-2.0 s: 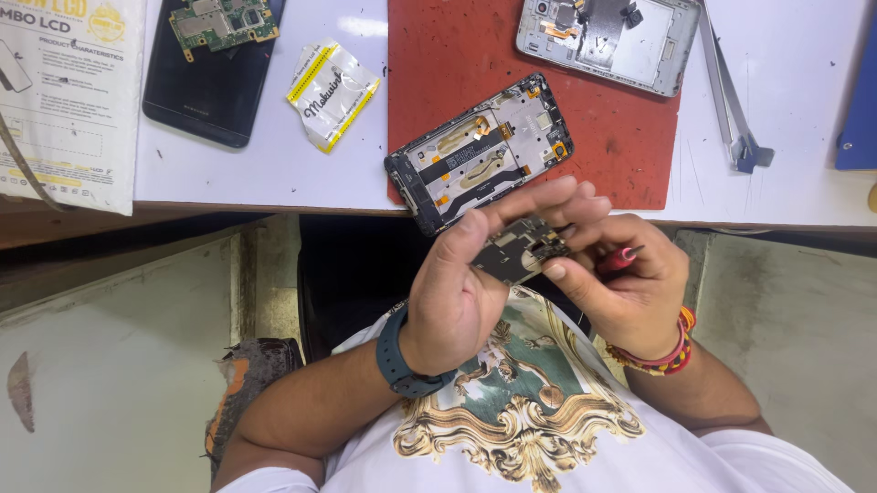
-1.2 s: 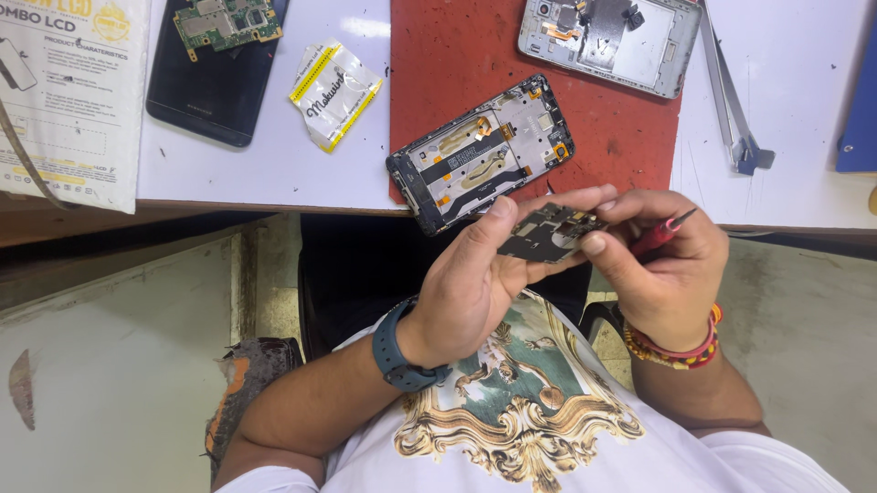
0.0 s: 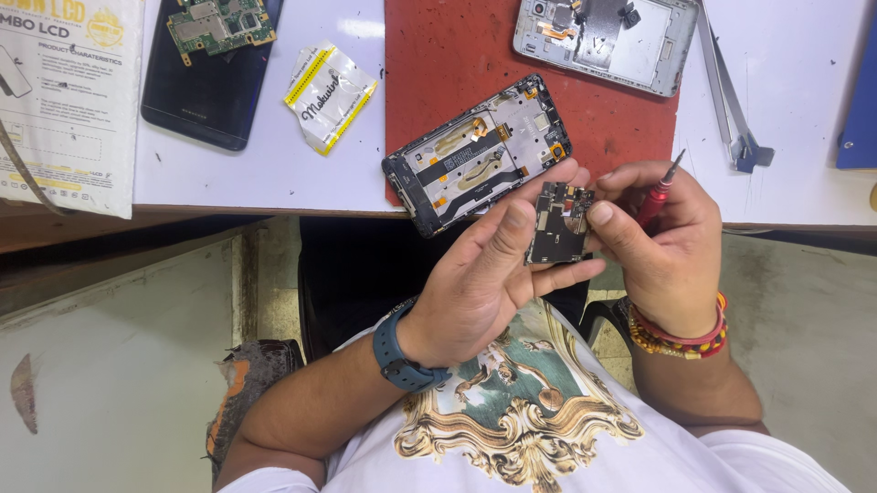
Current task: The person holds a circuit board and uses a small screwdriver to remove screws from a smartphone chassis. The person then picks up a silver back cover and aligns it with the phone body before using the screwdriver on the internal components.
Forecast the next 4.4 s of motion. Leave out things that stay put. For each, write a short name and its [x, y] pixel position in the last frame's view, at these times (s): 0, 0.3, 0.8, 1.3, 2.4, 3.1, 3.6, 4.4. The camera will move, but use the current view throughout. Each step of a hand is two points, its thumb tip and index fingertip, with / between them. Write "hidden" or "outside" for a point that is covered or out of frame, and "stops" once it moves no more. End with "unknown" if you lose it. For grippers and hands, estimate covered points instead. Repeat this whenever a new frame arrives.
small black circuit board: [559, 223] [555, 210] [569, 206] [576, 209] [753, 111] [807, 98] [786, 102] [787, 100]
red precision screwdriver: [654, 203] [636, 251] [662, 220] [662, 227] [838, 162] [870, 154] [845, 146] [844, 147]
left hand: [510, 206]/[570, 171] [563, 244]/[523, 144] [529, 217]/[516, 145] [533, 223]/[534, 164] [503, 210]/[490, 154] [502, 227]/[496, 153] [488, 198]/[492, 172] [502, 168]/[485, 169]
right hand: [599, 207]/[609, 184] [572, 294]/[597, 227] [612, 230]/[611, 204] [616, 235]/[615, 205] [780, 152]/[791, 132] [841, 126]/[864, 105] [801, 125]/[822, 113] [802, 119]/[823, 116]

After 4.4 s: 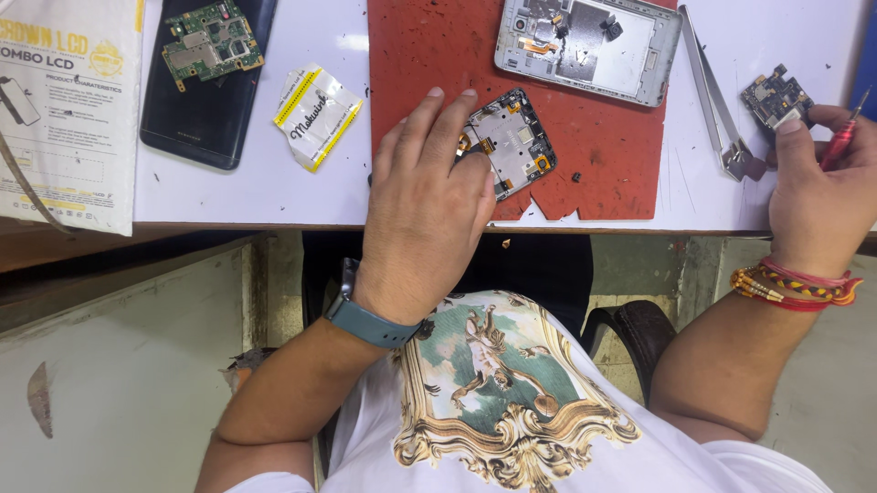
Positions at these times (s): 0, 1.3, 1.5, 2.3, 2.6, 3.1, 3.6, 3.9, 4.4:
small black circuit board: [776, 101] [784, 111] [787, 108] [784, 121] stops
red precision screwdriver: [837, 147] [842, 156] [837, 153] [808, 160] [742, 91] [673, 22] [601, 52] [645, 2] [635, 64]
open black smartphone chassis: [469, 164] [469, 164] [476, 174] [478, 190] stops
left hand: [490, 176]/[473, 178] [411, 178]/[405, 139] [472, 246]/[448, 156] [457, 249]/[464, 165] [465, 247]/[464, 161] [465, 238]/[465, 160] [466, 231]/[462, 162] stops
right hand: [793, 119]/[815, 116] [800, 136]/[820, 130] [799, 136]/[820, 128] [748, 146]/[783, 117] [684, 98]/[710, 60] [637, 44]/[644, 9] [588, 66]/[592, 42] [635, 26]/[639, 16] [618, 84]/[617, 55]

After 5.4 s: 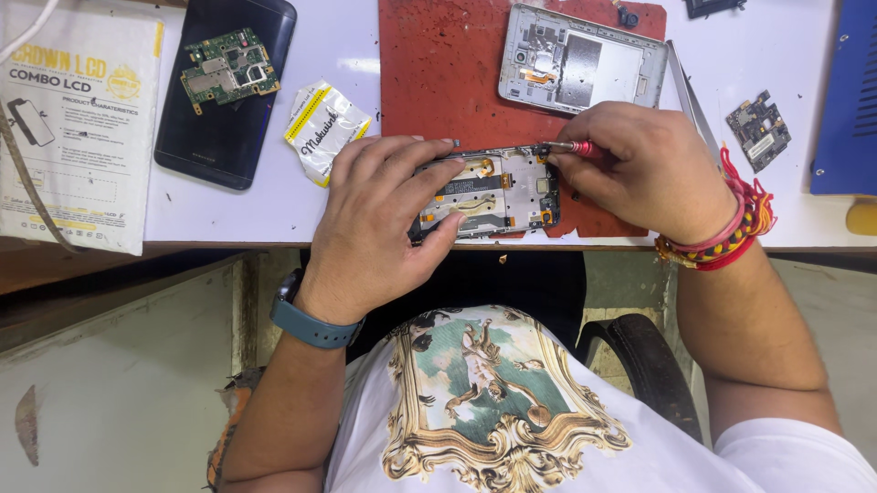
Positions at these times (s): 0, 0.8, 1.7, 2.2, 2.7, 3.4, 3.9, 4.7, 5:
red precision screwdriver: [586, 149] [591, 147] [567, 167] [572, 165] [616, 131] [627, 146] [627, 144] [644, 123] [614, 136]
left hand: [456, 220]/[458, 162] [452, 209]/[453, 165] [452, 209]/[451, 162] [452, 209]/[453, 162] [453, 210]/[458, 171] [534, 192]/[530, 141] [544, 202]/[532, 147] [554, 247]/[539, 155] [557, 245]/[538, 152]
right hand: [556, 163]/[566, 144] [562, 155]/[559, 135] [550, 177]/[542, 151] [551, 173]/[540, 148] [624, 153]/[599, 108] [632, 145]/[648, 132] [632, 140]/[649, 130] [643, 118]/[674, 87] [607, 129]/[635, 96]

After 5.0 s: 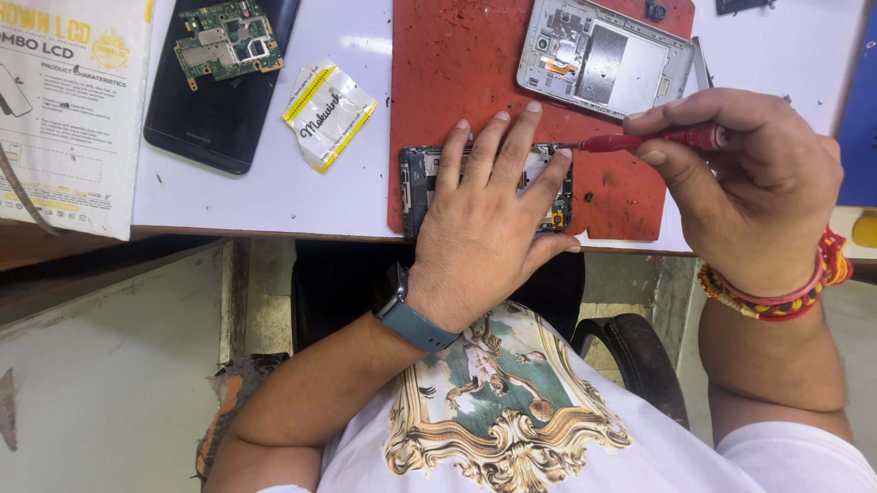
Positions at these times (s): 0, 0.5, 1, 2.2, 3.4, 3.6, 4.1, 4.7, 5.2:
red precision screwdriver: [651, 141] [643, 136] [637, 135] [641, 123] [689, 49] [675, 43] [708, 68] [675, 114] [682, 110]
right hand: [643, 132]/[678, 101] [638, 133]/[672, 102] [618, 140]/[650, 122] [595, 146]/[635, 115] [682, 71]/[722, 18] [676, 64]/[700, 20] [690, 93]/[746, 32] [658, 119]/[715, 78] [662, 111]/[720, 75]

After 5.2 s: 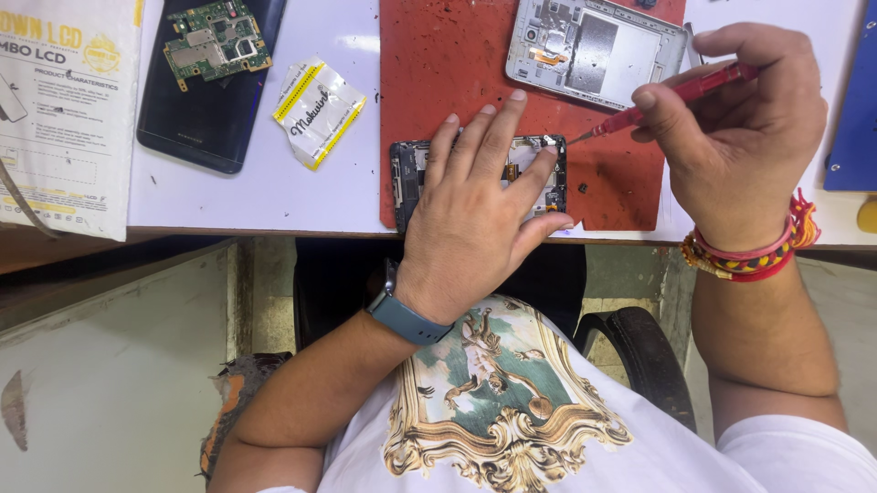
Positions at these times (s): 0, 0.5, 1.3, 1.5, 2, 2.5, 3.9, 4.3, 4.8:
red precision screwdriver: [669, 99] [650, 127] [622, 123] [634, 106] [627, 111] [621, 116] [634, 138] [638, 150] [632, 139]
left hand: [568, 225]/[548, 154] [548, 182]/[541, 165] [534, 208]/[544, 200] [534, 207]/[542, 201] [533, 208]/[542, 202] [533, 211]/[543, 202] [543, 203]/[540, 189] [546, 204]/[537, 186] [542, 199]/[534, 186]
right hand: [649, 100]/[706, 62] [635, 131]/[689, 90] [588, 137]/[617, 104] [588, 125]/[626, 89] [603, 157]/[573, 139] [594, 139]/[603, 106] [609, 156]/[626, 118] [615, 161]/[631, 130] [599, 149]/[649, 107]

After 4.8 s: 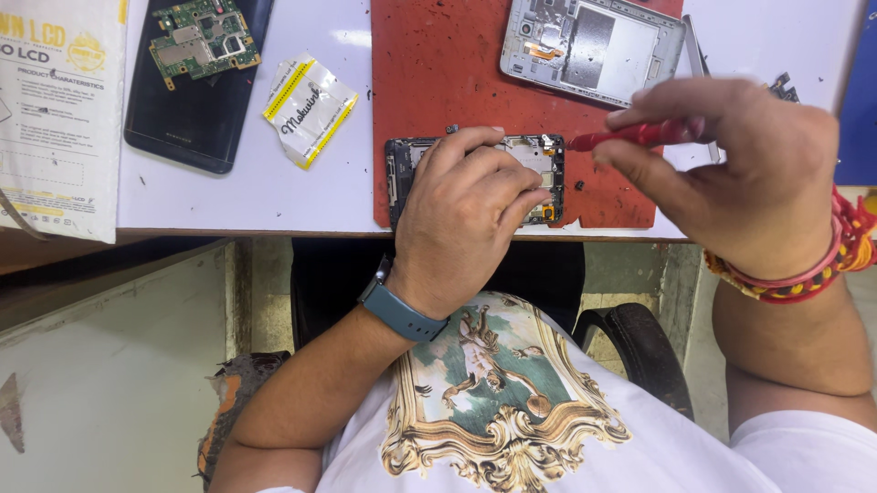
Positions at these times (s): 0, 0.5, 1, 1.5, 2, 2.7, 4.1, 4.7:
red precision screwdriver: [633, 136] [637, 131] [624, 105] [635, 124] [634, 119] [656, 168] [655, 157] [636, 131]
left hand: [541, 196]/[533, 183] [541, 192]/[532, 181] [539, 193]/[532, 182] [539, 190]/[534, 182] [540, 189]/[538, 176] [549, 197]/[538, 173] [564, 215]/[543, 147] [563, 212]/[538, 145]
right hand: [599, 145]/[651, 102] [634, 148]/[660, 99] [616, 121]/[653, 37] [634, 125]/[674, 63] [622, 138]/[680, 80] [644, 176]/[731, 120] [648, 168]/[718, 107] [622, 137]/[678, 88]

